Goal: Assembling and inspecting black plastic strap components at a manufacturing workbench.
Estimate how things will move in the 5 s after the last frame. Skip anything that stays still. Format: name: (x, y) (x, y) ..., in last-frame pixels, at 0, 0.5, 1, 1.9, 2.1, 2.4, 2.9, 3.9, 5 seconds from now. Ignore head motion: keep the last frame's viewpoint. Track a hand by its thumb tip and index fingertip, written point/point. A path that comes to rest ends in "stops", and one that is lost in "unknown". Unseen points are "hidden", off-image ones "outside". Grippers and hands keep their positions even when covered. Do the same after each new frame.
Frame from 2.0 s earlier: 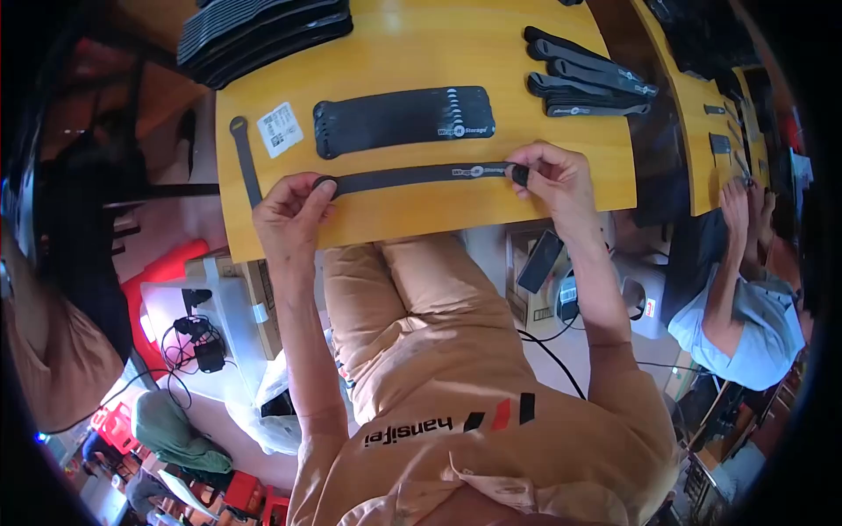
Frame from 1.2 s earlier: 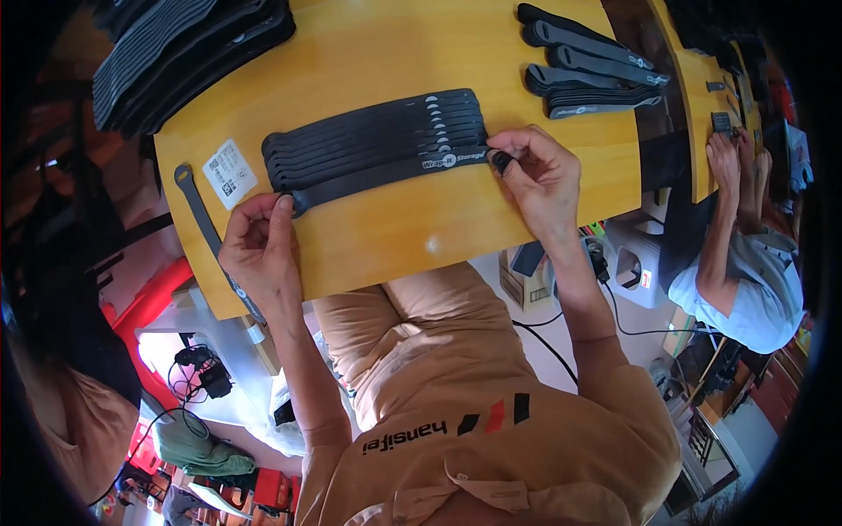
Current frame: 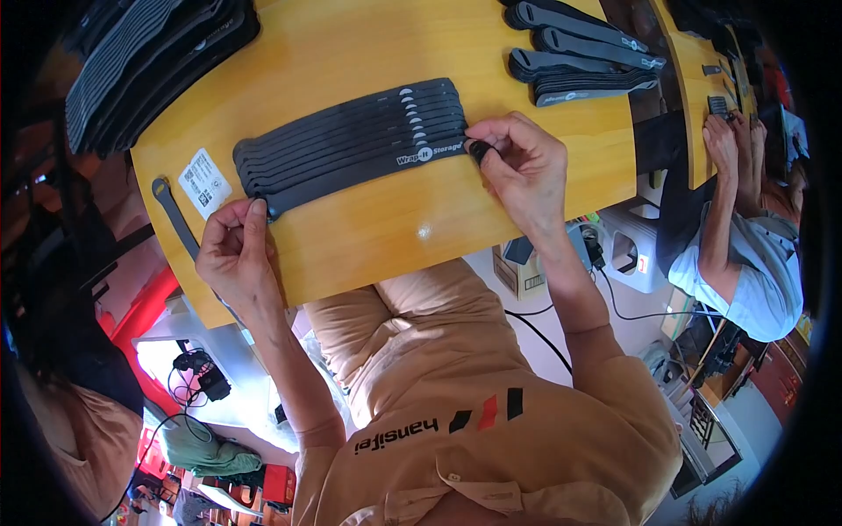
black strap with white logo: (189, 245) (189, 245) (189, 245) (189, 245) (189, 245) (189, 245) (186, 241) (344, 283) (359, 174)
left hand: (257, 201)/(251, 203) (258, 200)/(254, 204) (259, 197)/(252, 202) (329, 169)/(263, 129) (370, 153)/(306, 97) (342, 153)/(271, 111) (166, 182)/(157, 160) (251, 304)/(241, 292) (261, 199)/(257, 200)
right hand: (480, 152)/(472, 134) (480, 151)/(472, 134) (480, 145)/(472, 133) (449, 134)/(432, 84) (411, 141)/(397, 79) (403, 138)/(398, 77) (454, 106)/(449, 66) (455, 252)/(425, 249) (481, 152)/(471, 136)

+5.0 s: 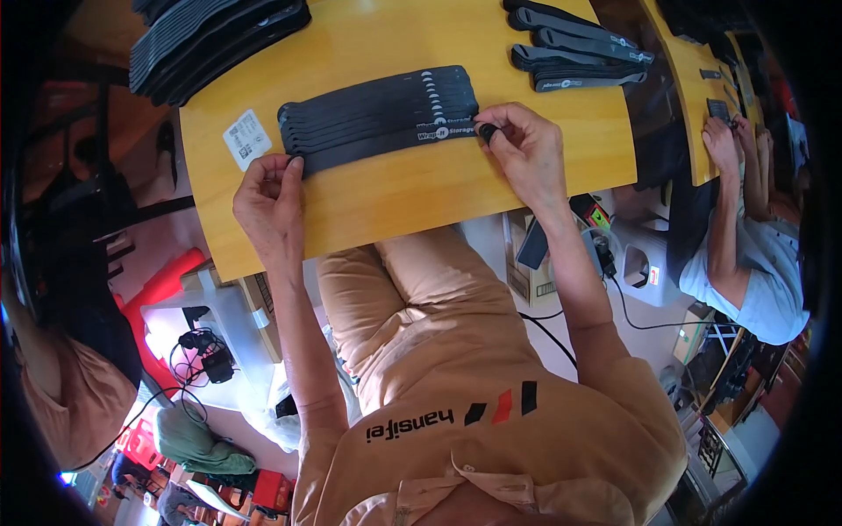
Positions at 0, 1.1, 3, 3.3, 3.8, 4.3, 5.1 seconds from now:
panel of overlapping black straps: (378, 114) (378, 114) (378, 114) (378, 114) (379, 111) (381, 107) (285, 213)
left hand: (296, 160)/(292, 161) (297, 157)/(292, 162) (364, 112)/(328, 69) (328, 111)/(292, 79) (294, 86)/(268, 122) (292, 85)/(281, 111) (152, 316)/(193, 314)
right hand: (491, 134)/(482, 119) (491, 129)/(483, 118) (411, 115)/(411, 60) (417, 106)/(418, 58) (482, 89)/(471, 66) (486, 79)/(476, 63) (508, 73)/(491, 56)

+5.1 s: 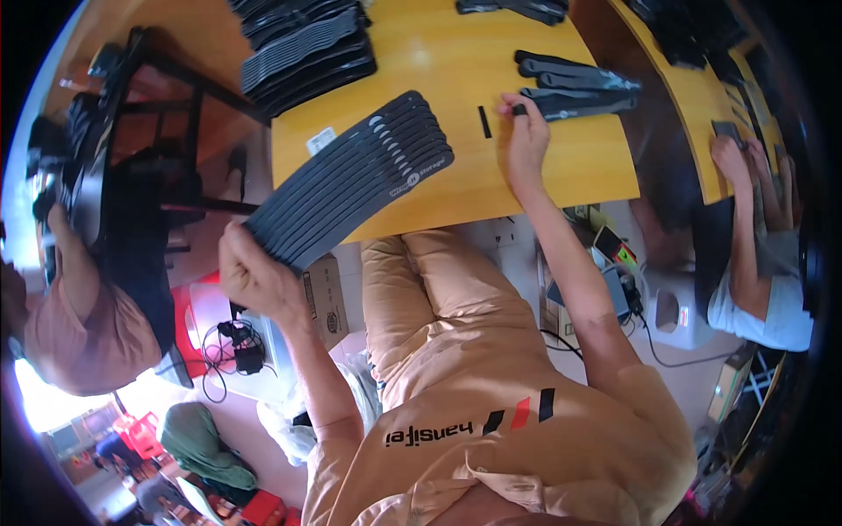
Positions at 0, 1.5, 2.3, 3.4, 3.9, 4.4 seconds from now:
panel of overlapping black straps: (350, 178) (403, 235) (325, 208) (282, 46) (300, 50) (297, 48)
left hand: (235, 224)/(263, 239) (338, 262)/(355, 259) (285, 214)/(289, 194) (233, 74)/(235, 73) (253, 76)/(246, 78) (250, 66)/(230, 65)
right hand: (517, 111)/(504, 100) (494, 152)/(473, 169) (432, 175)/(405, 152) (355, 8)/(350, 3) (356, 17)/(353, 7) (359, 12)/outside

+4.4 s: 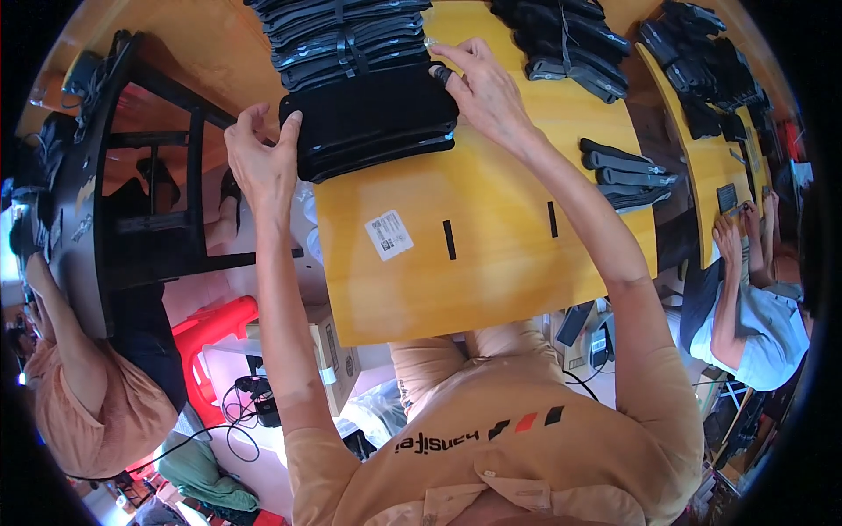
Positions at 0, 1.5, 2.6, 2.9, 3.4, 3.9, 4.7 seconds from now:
left hand: (293, 117)/(261, 108) outside outside outside outside (495, 338)/(494, 335) (496, 350)/(495, 348)
right hand: (446, 72)/(438, 51) (515, 243)/(510, 234) (510, 242)/(506, 230) (510, 241)/(505, 230) (509, 239)/(505, 229) (516, 245)/(511, 236) (514, 244)/(509, 233)

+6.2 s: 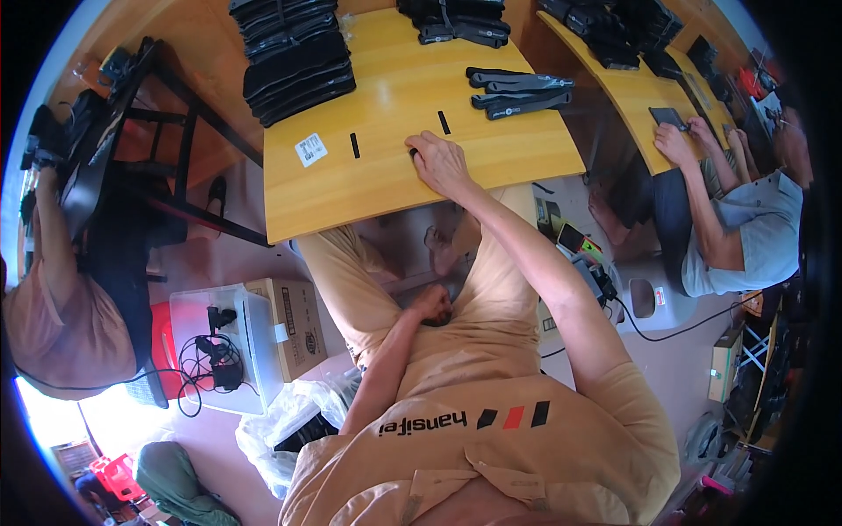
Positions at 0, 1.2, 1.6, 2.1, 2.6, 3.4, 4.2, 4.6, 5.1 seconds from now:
loose bunch of black straps: (518, 92) (518, 92) (518, 92) (518, 92) (518, 92) (509, 101) (459, 102) (535, 80) (505, 75)
slim stack of black straps: hidden hidden hidden hidden hidden hidden (425, 105) (403, 94) (346, 153)
left hand: (450, 306)/(446, 308) (438, 305)/(431, 281) (438, 321)/(432, 293) (436, 307)/(434, 289) (400, 262)/(402, 248) (432, 185)/(441, 176) (445, 124)/(444, 116) (382, 120)/(379, 110) (332, 147)/(365, 154)
right hand: (419, 153)/(412, 143) (417, 153)/(410, 145) (420, 166)/(410, 151) (422, 175)/(410, 159) (465, 139)/(455, 133) (530, 122)/(519, 91) (467, 131)/(456, 111) (517, 104)/(510, 88) (515, 106)/(524, 68)

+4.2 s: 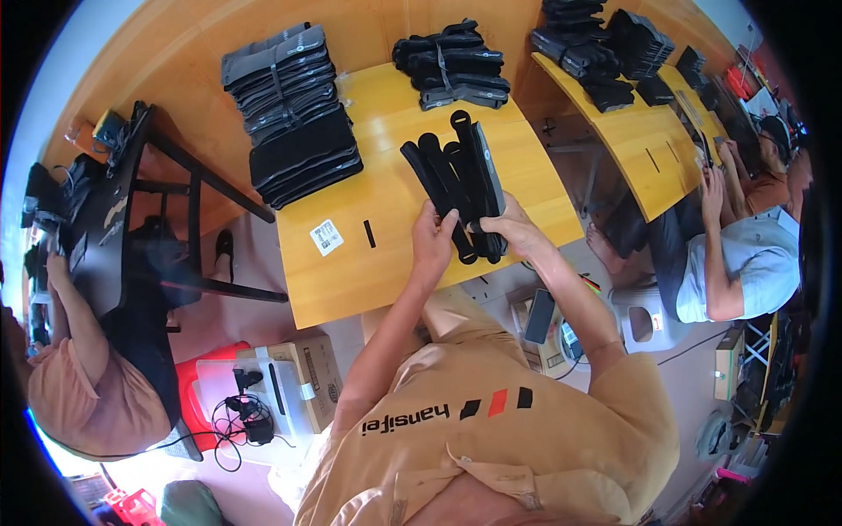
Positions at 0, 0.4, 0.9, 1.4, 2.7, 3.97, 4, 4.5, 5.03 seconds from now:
loose bunch of black straps: (467, 188) (542, 173) (508, 143) (492, 148) stops
slim stack of black straps: (435, 195) (414, 189) (368, 259) (395, 268) (315, 279) (335, 287) (335, 286) (336, 285) (325, 280)
left hand: (454, 212)/(453, 202) (396, 216)/(392, 206) (355, 256)/(384, 256) (391, 281)/(400, 283) (347, 276)/(360, 265) (368, 290)/(381, 282) (367, 290)/(381, 282) (364, 289)/(380, 280) (356, 281)/(370, 271)
right hand: (477, 225)/(465, 201) (525, 205)/(518, 184) (518, 178)/(526, 137) (474, 196)/(468, 155) (429, 324)/(404, 248) unknown

